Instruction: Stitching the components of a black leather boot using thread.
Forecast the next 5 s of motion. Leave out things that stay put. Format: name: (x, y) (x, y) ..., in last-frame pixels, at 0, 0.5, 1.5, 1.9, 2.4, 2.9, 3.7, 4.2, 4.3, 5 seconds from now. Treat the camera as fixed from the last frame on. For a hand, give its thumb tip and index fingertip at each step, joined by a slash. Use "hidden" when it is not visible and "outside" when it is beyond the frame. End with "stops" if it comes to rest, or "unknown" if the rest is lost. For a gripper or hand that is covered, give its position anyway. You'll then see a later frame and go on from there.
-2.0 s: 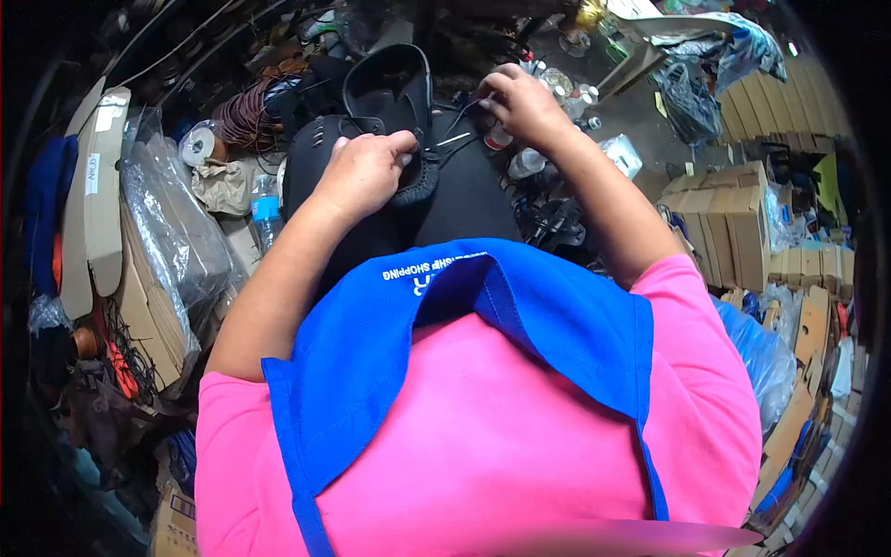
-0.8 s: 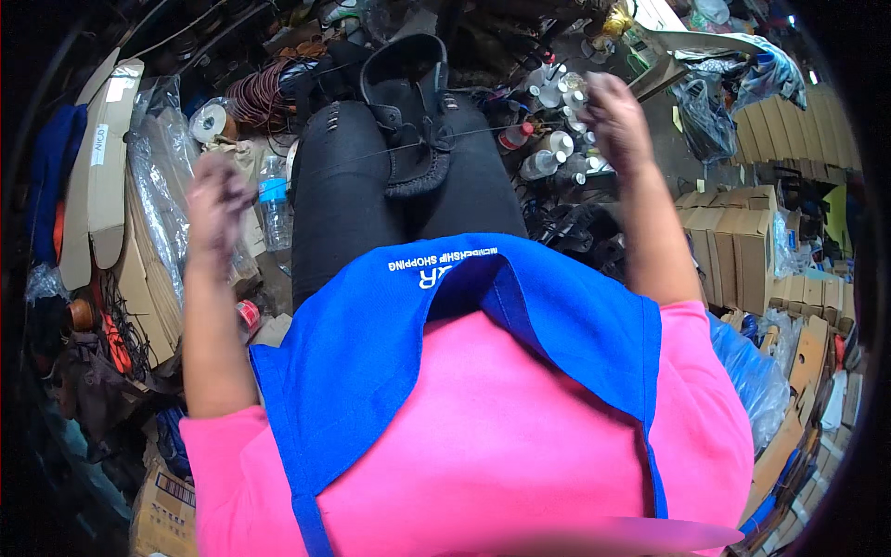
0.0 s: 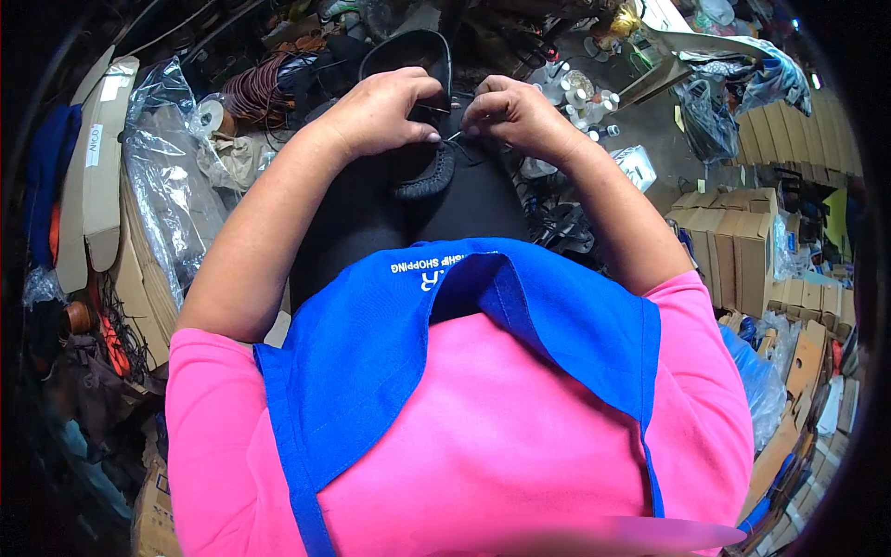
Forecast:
black thread: (465, 149) hidden hidden (472, 136) (468, 141) (418, 136) (326, 142) (478, 153) stops
metal sewing needle: (454, 136) (443, 143) hidden hidden hidden hidden (421, 202) hidden hidden hidden
metal sewing needle: (436, 110) hidden hidden hidden hidden hidden hidden (477, 132) (462, 131) (458, 130)
left hand: (426, 134)/(436, 98) (424, 145)/(442, 127) (417, 136)/(417, 93) (319, 170)/(323, 154) (315, 98)/(320, 133) (279, 69)/(293, 99) (408, 187)/(432, 156) (415, 166)/(428, 136) (412, 123)/(419, 88) (438, 121)/(438, 107)
right hand: (479, 132)/(469, 123) (470, 151)/(457, 141) (454, 152)/(450, 136) (562, 96)/(544, 106) (493, 149)/(515, 160) (524, 163)/(513, 179) (470, 153)/(484, 144) (511, 145)/(505, 138) (501, 145)/(489, 134) (495, 129)/(472, 123)

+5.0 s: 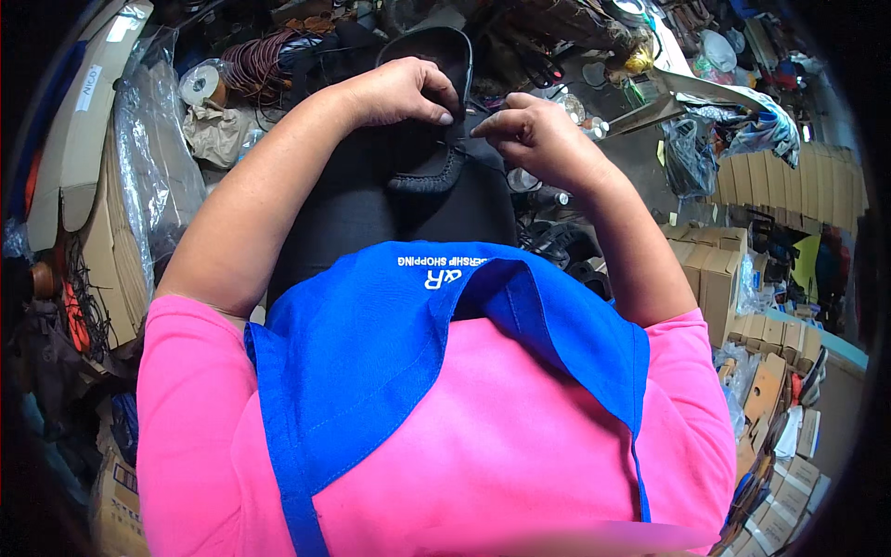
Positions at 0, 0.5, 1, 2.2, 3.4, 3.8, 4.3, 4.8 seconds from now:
black thread: (480, 162) (468, 152) (437, 137) (472, 162) hidden (471, 155) (466, 128) (473, 123)
metal sewing needle: hidden hidden (416, 149) (434, 138) hidden (472, 135) hidden hidden
metal sewing needle: (465, 136) (451, 138) hidden hidden hidden (433, 137) hidden hidden
left hand: (445, 124)/(447, 110) (436, 134)/(449, 111) (380, 150)/(399, 136) (410, 137)/(424, 129) (427, 142)/(423, 130) (416, 137)/(419, 129) (406, 138)/(419, 133) (368, 132)/(369, 108)
right hand: (501, 141)/(480, 131) (471, 146)/(464, 137) (477, 178)/(459, 149) (477, 147)/(457, 134) (454, 143)/(462, 141) (487, 155)/(492, 155) (489, 130)/(487, 117) (520, 127)/(518, 125)

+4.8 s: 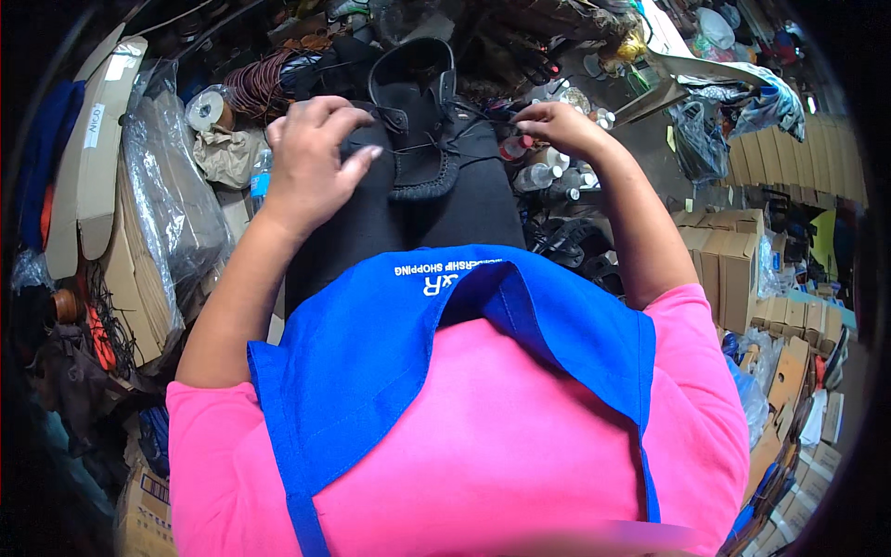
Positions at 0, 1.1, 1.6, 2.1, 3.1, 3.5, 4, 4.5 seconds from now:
black thread: (471, 128) (461, 131) (470, 144) (472, 149) hidden hidden (471, 140) (468, 148)
metal sewing needle: hidden (521, 94) (489, 116) (457, 138) hidden hidden hidden hidden
metal sewing needle: hidden (382, 136) hidden hidden (439, 123) hidden hidden hidden
left hand: (367, 148)/(365, 125) (353, 137)/(349, 138) (172, 184)/(175, 182) (439, 131)/(438, 81) (424, 140)/(429, 123) (426, 134)/(429, 98) (358, 89)/(349, 123) (313, 59)/(313, 94)
right hand: (519, 126)/(518, 124) (542, 91)/(532, 91) (652, 125)/(646, 129) (478, 134)/(470, 123) (462, 154)/(456, 148) (458, 150)/(451, 140) (506, 125)/(502, 128) (494, 174)/(510, 186)

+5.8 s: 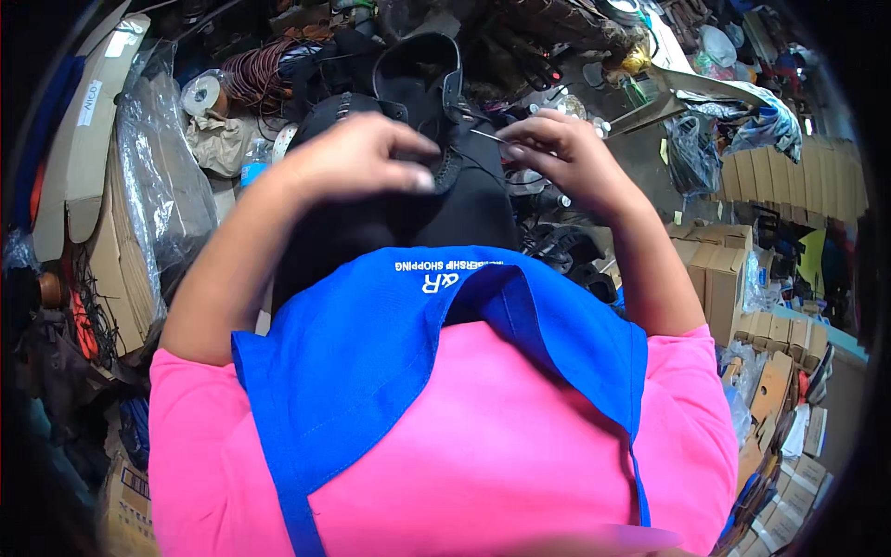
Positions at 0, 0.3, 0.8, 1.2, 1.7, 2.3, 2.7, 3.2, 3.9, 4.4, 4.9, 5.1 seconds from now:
black thread: (480, 167) (479, 164) (477, 157) (474, 155) (475, 138) (461, 143) (479, 136) (463, 145) (472, 117) (467, 152) stops
metal sewing needle: hidden hidden hidden hidden hidden hidden hidden hidden (388, 142) (432, 137) stops
metal sewing needle: (486, 135) (468, 136) (464, 134) hidden hidden hidden hidden hidden (436, 138) (452, 137) hidden hidden
left hand: (411, 178)/(428, 141) (439, 118)/(447, 78) (442, 127)/(449, 108) (439, 133)/(447, 111) (295, 49)/(297, 23) (394, 162)/(389, 145) (307, 38)/(306, 73) (253, 114)/(255, 125) (360, 149)/(374, 135) (398, 140)/(416, 130) (393, 139)/(414, 130) (399, 143)/(416, 136)
right hand: (515, 152)/(515, 149) (502, 147)/(482, 133) (496, 140)/(478, 130) (488, 145)/(472, 132) (517, 142)/(516, 148) (491, 158)/(518, 168) (487, 164)/(510, 174) (551, 141)/(537, 126) (478, 152)/(465, 138) (489, 142)/(461, 133) (489, 143)/(459, 134) (482, 146)/(458, 136)

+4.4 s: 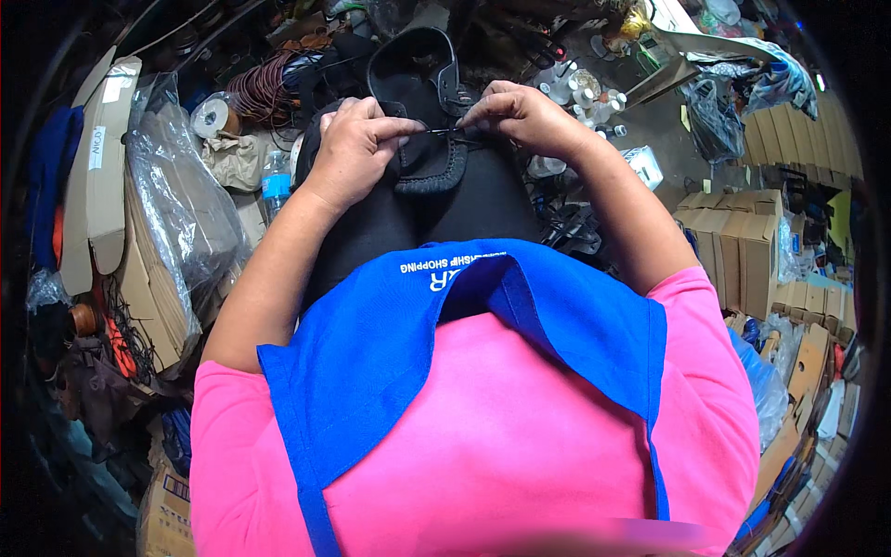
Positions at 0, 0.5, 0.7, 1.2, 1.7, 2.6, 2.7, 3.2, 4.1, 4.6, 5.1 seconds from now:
black thread: (471, 141) (472, 141) (472, 141) hidden hidden (469, 118) (478, 114) (466, 119) (445, 130) (476, 137) hidden
metal sewing needle: (433, 131) (432, 132) (433, 133) (434, 134) hidden hidden hidden hidden hidden (460, 125) (452, 133)
left hand: (400, 139)/(415, 126) (395, 138)/(414, 126) (402, 142)/(417, 132) (410, 153)/(417, 143) (429, 145)/(418, 127) (422, 138)/(423, 130) (425, 138)/(426, 129) (403, 145)/(410, 142) (254, 160)/(253, 159) (436, 122)/(442, 88) (436, 134)/(447, 117)
right hand: (492, 127)/(463, 123) (493, 128)/(461, 124) (486, 133)/(460, 126) (473, 141)/(457, 128) (460, 133)/(450, 122) (505, 110)/(512, 107) (506, 86)/(513, 78) (484, 129)/(474, 124) (617, 100)/(608, 94) (486, 117)/(477, 110) (484, 134)/(467, 127)

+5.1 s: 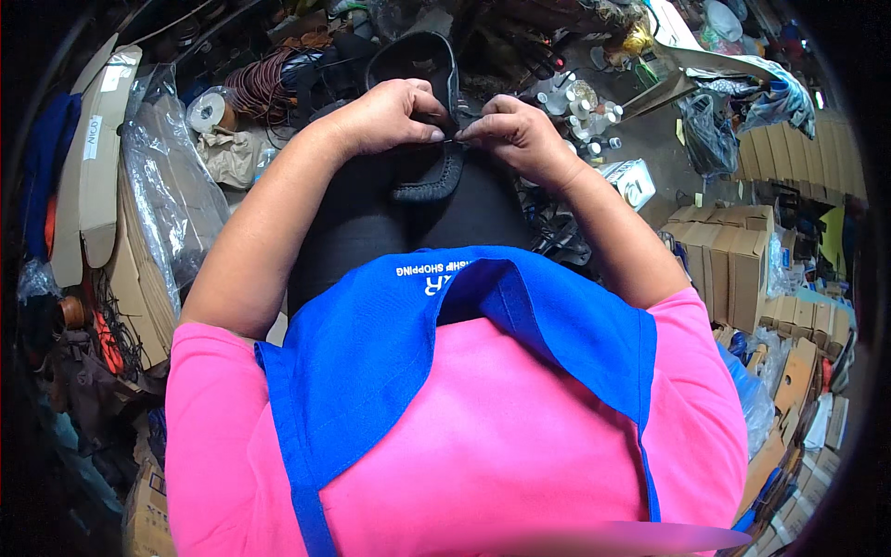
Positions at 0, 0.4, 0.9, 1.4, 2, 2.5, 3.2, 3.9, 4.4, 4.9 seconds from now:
black thread: hidden hidden hidden (464, 133) (472, 134) (476, 146) (468, 139) (475, 141) (474, 166) (502, 105)
left hand: (433, 141)/(445, 124) (422, 140)/(437, 127) (428, 129)/(433, 103) (336, 161)/(324, 157) (345, 61)/(333, 104) (333, 61)/(335, 65) (449, 136)/(451, 115) (442, 140)/(449, 116) (434, 141)/(447, 122) (441, 138)/(453, 124)
right hand: (481, 143)/(465, 136) (476, 143)/(463, 139) (455, 139)/(453, 134) (555, 92)/(536, 100) (491, 161)/(513, 166) (508, 178)/(519, 189) (471, 163)/(490, 156) (500, 186)/(497, 175) (497, 161)/(480, 147) (495, 161)/(477, 145)

